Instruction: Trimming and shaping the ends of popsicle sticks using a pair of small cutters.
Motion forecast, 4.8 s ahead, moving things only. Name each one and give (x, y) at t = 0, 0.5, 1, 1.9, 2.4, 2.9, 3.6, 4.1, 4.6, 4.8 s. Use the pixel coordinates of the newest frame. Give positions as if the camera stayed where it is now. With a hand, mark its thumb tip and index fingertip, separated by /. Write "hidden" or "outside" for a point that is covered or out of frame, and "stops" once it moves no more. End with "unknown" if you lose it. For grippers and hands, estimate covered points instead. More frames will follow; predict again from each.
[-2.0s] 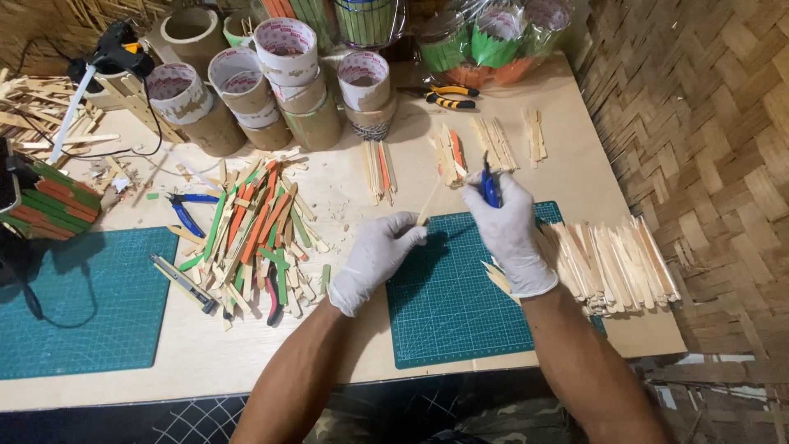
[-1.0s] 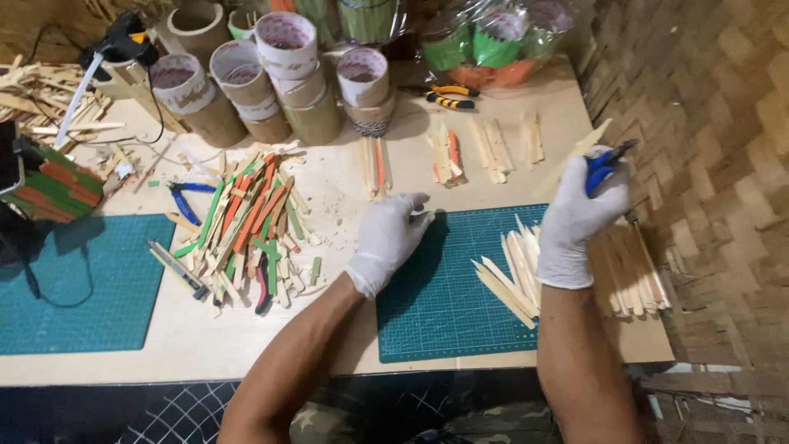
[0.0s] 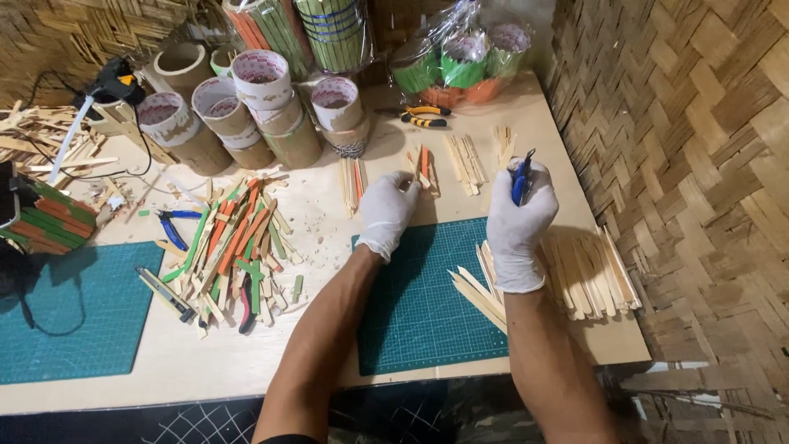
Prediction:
blue-handled cutters: (521, 178) (511, 173) (453, 193) (463, 192) (457, 201) (407, 221) (419, 215) hidden hidden hidden
plain wooden popsicle stick: (507, 155) (478, 176) (424, 209) (429, 209) (427, 212) (383, 238) (390, 239) (378, 220) (392, 239) (389, 238)
notched wooden popsicle stick: (417, 166) (399, 160) (407, 193) (419, 202) (425, 210) (382, 238) (389, 239) (375, 223) (377, 227) (378, 228)
left hand: (417, 184)/(412, 179) (386, 197)/(387, 191) (399, 223)/(402, 225) (406, 234)/(410, 233) (421, 247)/(421, 238) (382, 225)/(385, 210) (395, 234)/(396, 219) (366, 207)/(371, 197) (393, 229)/(395, 219) (395, 235)/(398, 223)
right hand: (505, 174)/(510, 166) (481, 178)/(490, 174) (431, 201)/(437, 199) (433, 199)/(442, 195) (432, 207)/(439, 207) (390, 233)/(389, 227) (393, 229)/(404, 227) (417, 301)/(443, 308) unknown

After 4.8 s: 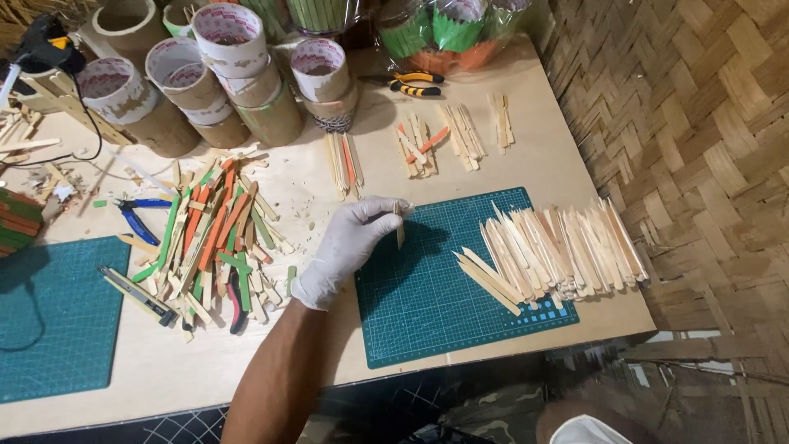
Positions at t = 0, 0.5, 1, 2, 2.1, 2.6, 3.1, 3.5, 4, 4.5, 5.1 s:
plain wooden popsicle stick: (399, 227) (396, 219) (372, 200) (383, 202) (381, 202) (375, 215) (379, 217) (387, 202) (403, 209) stops
left hand: (407, 224)/(408, 210) (389, 207)/(393, 194) (354, 189)/(360, 178) (368, 199)/(371, 179) (368, 200)/(371, 182) (369, 194)/(369, 196) (354, 190)/(379, 196) (386, 198)/(399, 208) (402, 213)/(413, 199) stops
right hand: (606, 364)/(664, 365) (449, 300)/(482, 284) (394, 225)/(411, 212) (402, 225)/(416, 211) (400, 227)/(414, 212) (394, 240)/(398, 224) (394, 239)/(398, 223) (408, 216)/(410, 231) (403, 216)/(414, 235) (404, 220)/(412, 225) (411, 221)/(418, 224)

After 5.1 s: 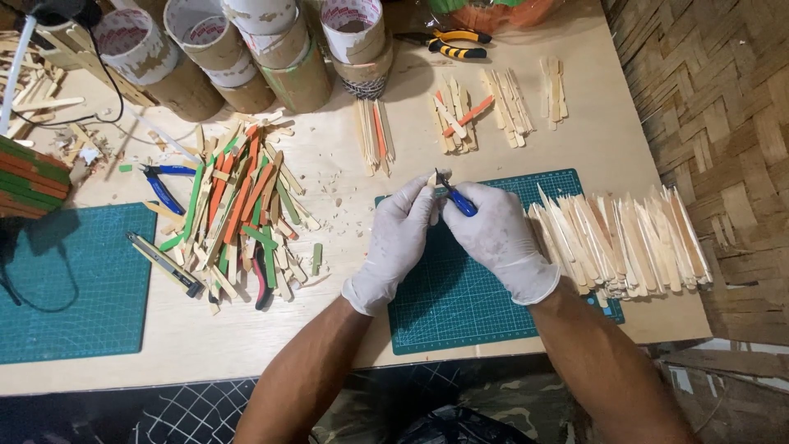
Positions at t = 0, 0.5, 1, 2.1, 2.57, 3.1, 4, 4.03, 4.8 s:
blue-handled cutters: (455, 196) (458, 195) (462, 190) (460, 197) (461, 193) (465, 195) (476, 185) (473, 187) (460, 198)
plain wooden popsicle stick: (432, 183) (433, 182) (434, 177) (428, 182) (426, 184) (430, 189) (412, 204) (411, 206) (414, 182)
left hand: (433, 188)/(447, 176) (431, 187)/(446, 175) (425, 183)/(441, 172) (427, 194)/(430, 175) (428, 197)/(430, 170) (431, 199)/(438, 174) (420, 182)/(425, 167) (417, 180)/(422, 165) (387, 163)/(408, 144)
right hand: (439, 196)/(446, 198) (445, 192)/(448, 195) (442, 190)/(454, 212) (440, 200)/(447, 178) (456, 197)/(451, 160) (458, 199)/(457, 165) (444, 194)/(453, 199) (439, 198)/(448, 200) (425, 222)/(434, 207)

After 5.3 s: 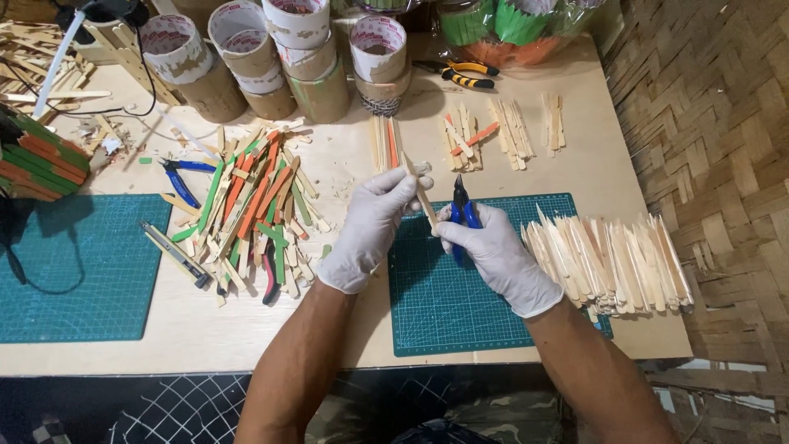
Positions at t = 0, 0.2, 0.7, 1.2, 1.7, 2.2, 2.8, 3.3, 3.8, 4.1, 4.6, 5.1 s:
blue-handled cutters: (461, 208) (461, 209) (460, 216) (470, 203) (458, 214) (503, 183) (512, 182) (511, 183) (501, 183) (467, 217) (460, 220) (459, 219)
plain wooden popsicle stick: (420, 192) (417, 188) (419, 194) (432, 187) (422, 182) (461, 194) (459, 204) (461, 202) (456, 201) (443, 181) stops
left hand: (416, 176)/(420, 165) (414, 174)/(416, 163) (414, 174)/(414, 168) (432, 190)/(439, 188) (431, 180)/(439, 187) (452, 211)/(456, 225) (461, 221)/(457, 198) (446, 197)/(461, 220) (451, 210)/(453, 215) (433, 196)/(439, 199) stops
right hand: (432, 229)/(442, 218) (434, 230)/(442, 219) (437, 224)/(443, 214) (440, 221)/(452, 216) (423, 230)/(435, 211) (469, 185)/(473, 184) (475, 181)/(486, 186) (474, 185)/(484, 186) (469, 188)/(474, 193) (452, 217)/(452, 218) (443, 221)/(445, 208) (443, 221)/(447, 209)

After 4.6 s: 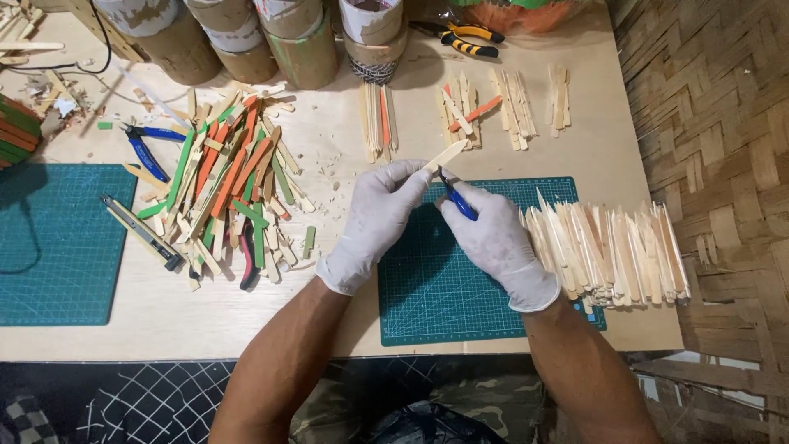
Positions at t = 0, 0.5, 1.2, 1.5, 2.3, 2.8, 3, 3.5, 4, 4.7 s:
blue-handled cutters: (457, 199) (456, 197) (458, 200) (457, 200) (453, 200) (452, 196) (450, 198) (452, 197) (452, 195) (486, 195)
right hand: (438, 199)/(441, 183) (438, 199)/(443, 185) (439, 199)/(444, 184) (440, 199)/(444, 182) (441, 202)/(442, 173) (435, 195)/(443, 185) (436, 194)/(446, 192) (439, 186)/(450, 204) (439, 188)/(452, 203) (472, 200)/(474, 182)

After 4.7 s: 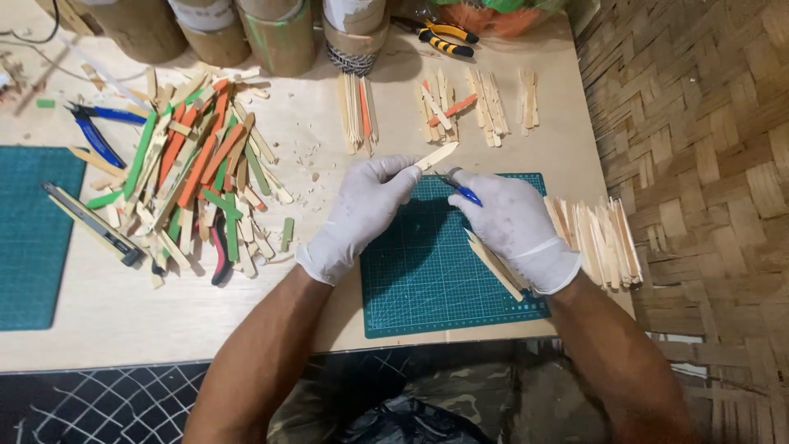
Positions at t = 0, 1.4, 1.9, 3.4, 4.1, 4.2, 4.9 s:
blue-handled cutters: (464, 190) (460, 186) (456, 186) (448, 182) (455, 153) (455, 152) (470, 145)
plain wooden popsicle stick: (433, 158) (438, 166) (432, 165) (416, 142) (423, 147) stops
left hand: (419, 173)/(423, 165) (420, 181)/(424, 170) (415, 179)/(419, 175) (402, 156)/(410, 160) (414, 159)/(405, 174) (413, 158)/(403, 175) (409, 161)/(412, 172)
right hand: (451, 195)/(451, 178) (460, 194)/(458, 182) (450, 190)/(452, 184) (434, 183)/(439, 180) (414, 154)/(423, 158) (414, 156)/(422, 160) (434, 144)/(438, 148)

